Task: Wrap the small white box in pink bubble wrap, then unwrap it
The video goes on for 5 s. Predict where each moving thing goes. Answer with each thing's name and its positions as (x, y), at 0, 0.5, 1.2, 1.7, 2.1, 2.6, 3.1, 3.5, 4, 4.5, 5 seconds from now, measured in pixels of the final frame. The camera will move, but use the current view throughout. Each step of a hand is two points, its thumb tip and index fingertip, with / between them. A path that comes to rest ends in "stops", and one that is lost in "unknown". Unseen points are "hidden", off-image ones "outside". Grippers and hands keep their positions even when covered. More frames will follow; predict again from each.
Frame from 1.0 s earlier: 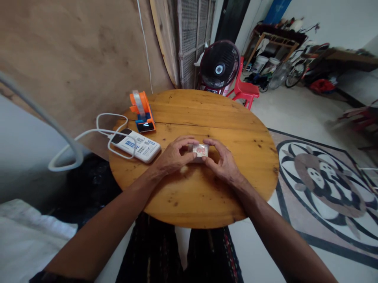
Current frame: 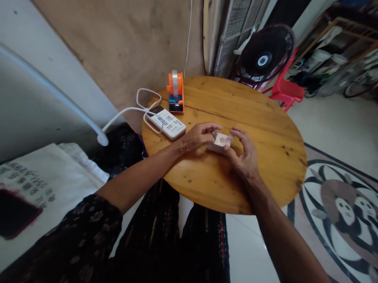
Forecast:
small white box with red logo: (222, 142) (219, 144) (221, 143) (220, 142) (220, 141) (220, 142) (222, 143) (223, 145) (227, 143) (226, 146) (223, 153)
pink bubble wrap sheet: (220, 144) (219, 145) (220, 145) (219, 143) (219, 142) (219, 143) (221, 144) (222, 145) (228, 140) (235, 138) (232, 143)
left hand: (212, 142)/(222, 131) (210, 137)/(219, 132) (212, 138)/(220, 130) (215, 127)/(219, 126) (215, 128)/(218, 127) (216, 132)/(221, 129) (220, 142)/(223, 129) (221, 146)/(226, 126) (222, 150)/(230, 119) (227, 155)/(232, 122) (230, 134)/(235, 128)
right hand: (223, 147)/(228, 134) (230, 133)/(238, 116) (233, 129)/(234, 131) (231, 138)/(232, 136) (223, 141)/(222, 138) (225, 136)/(224, 136) (228, 131)/(228, 134) (230, 129)/(230, 133) (243, 122)/(242, 128) (262, 113)/(257, 122) (264, 111)/(259, 120)

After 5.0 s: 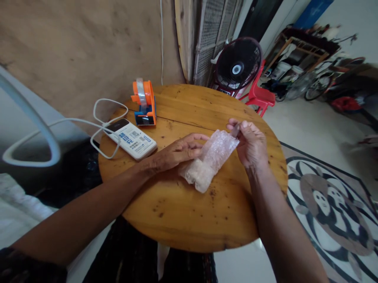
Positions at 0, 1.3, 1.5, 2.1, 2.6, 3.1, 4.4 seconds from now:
small white box with red logo: (200, 175) (201, 158) stops
pink bubble wrap sheet: (210, 160) (205, 166) (205, 164) (206, 152) (206, 149) (205, 149) (201, 144)
left hand: (205, 153)/(212, 142) (195, 158)/(208, 144) (194, 155)/(207, 141) (196, 144)/(198, 131) (197, 141)/(193, 136) (191, 143)/(191, 144) (180, 125)/(178, 126)
right hand: (242, 121)/(238, 130) (205, 151)/(217, 147) (213, 149)/(216, 150) (225, 133)/(228, 145) (223, 132)/(221, 138) (221, 130)/(219, 137) (226, 129)/(228, 137)

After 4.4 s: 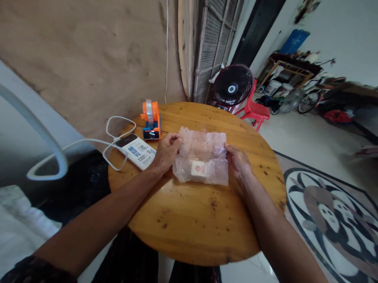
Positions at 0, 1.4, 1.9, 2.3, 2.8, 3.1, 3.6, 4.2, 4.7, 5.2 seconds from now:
small white box with red logo: (199, 170) (199, 170) (199, 170) (199, 170) (199, 170) (199, 170) (203, 170) (245, 153) (251, 157) (251, 157)
pink bubble wrap sheet: (201, 156) (204, 158) (207, 168) (205, 168) (204, 170) (201, 171) (197, 168) (200, 170) (196, 173) (197, 173)
left hand: (183, 140)/(181, 141) (188, 157)/(191, 153) (191, 164)/(200, 151) (192, 159)/(192, 166) (189, 169)/(197, 163) (189, 178)/(205, 154) (199, 185)/(207, 151) (199, 192)/(205, 156) (200, 192)/(207, 159) (198, 190)/(205, 153)
right hand: (224, 143)/(226, 150) (228, 146)/(229, 153) (229, 147)/(229, 153) (229, 148)/(229, 154) (227, 147)/(230, 155) (226, 162)/(222, 168) (206, 182)/(201, 156) (242, 158)/(245, 150) (227, 170)/(221, 163) (207, 173)/(196, 164)

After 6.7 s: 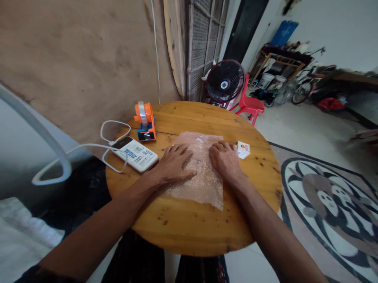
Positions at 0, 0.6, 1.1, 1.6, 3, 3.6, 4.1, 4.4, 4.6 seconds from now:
small white box with red logo: (243, 149) (243, 149) (243, 149) hidden (197, 162) stops
left hand: (195, 172)/(194, 156) (194, 174)/(196, 157) (195, 183)/(199, 161) (195, 184)/(198, 160) (195, 184)/(197, 143) stops
right hand: (213, 152)/(211, 154) (204, 163)/(207, 155) (211, 154)/(212, 152) unknown

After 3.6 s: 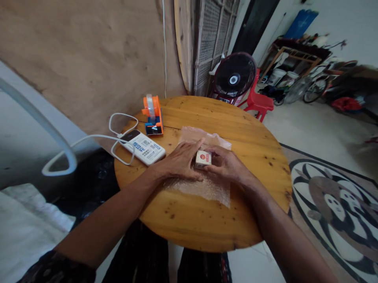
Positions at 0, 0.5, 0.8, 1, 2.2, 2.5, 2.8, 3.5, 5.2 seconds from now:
pink bubble wrap sheet: (200, 167) (200, 169) (201, 167) (201, 168) (201, 164) (203, 162) (204, 163) (210, 154) (211, 160)
left hand: (202, 180)/(205, 140) (202, 180)/(206, 141) (202, 180)/(206, 141) (202, 179)/(207, 141) (201, 179)/(205, 142) (204, 176)/(206, 142) (198, 196)/(202, 158) (204, 160)/(201, 161) (208, 164)/(201, 166)
right hand: (205, 166)/(202, 152) (205, 167)/(202, 152) (205, 169)/(202, 151) (205, 169)/(202, 151) (211, 159)/(208, 138) (217, 154)/(212, 135) (217, 153)/(211, 136) (218, 149)/(213, 133) (216, 164)/(212, 161)

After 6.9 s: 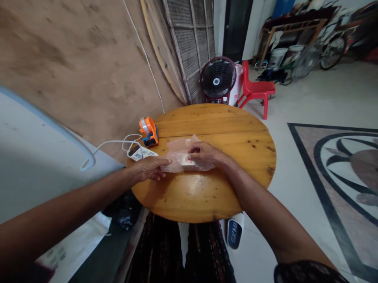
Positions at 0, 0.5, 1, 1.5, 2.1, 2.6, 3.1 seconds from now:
small white box with red logo: (188, 161) (185, 162) (185, 161) (185, 160) (185, 160) (178, 157) (164, 144)
right hand: (188, 159)/(190, 157) (188, 159)/(189, 156) (189, 158)/(189, 157) (188, 158)/(189, 156) (188, 158)/(187, 154) (188, 158)/(187, 153) (189, 149)/(186, 147)

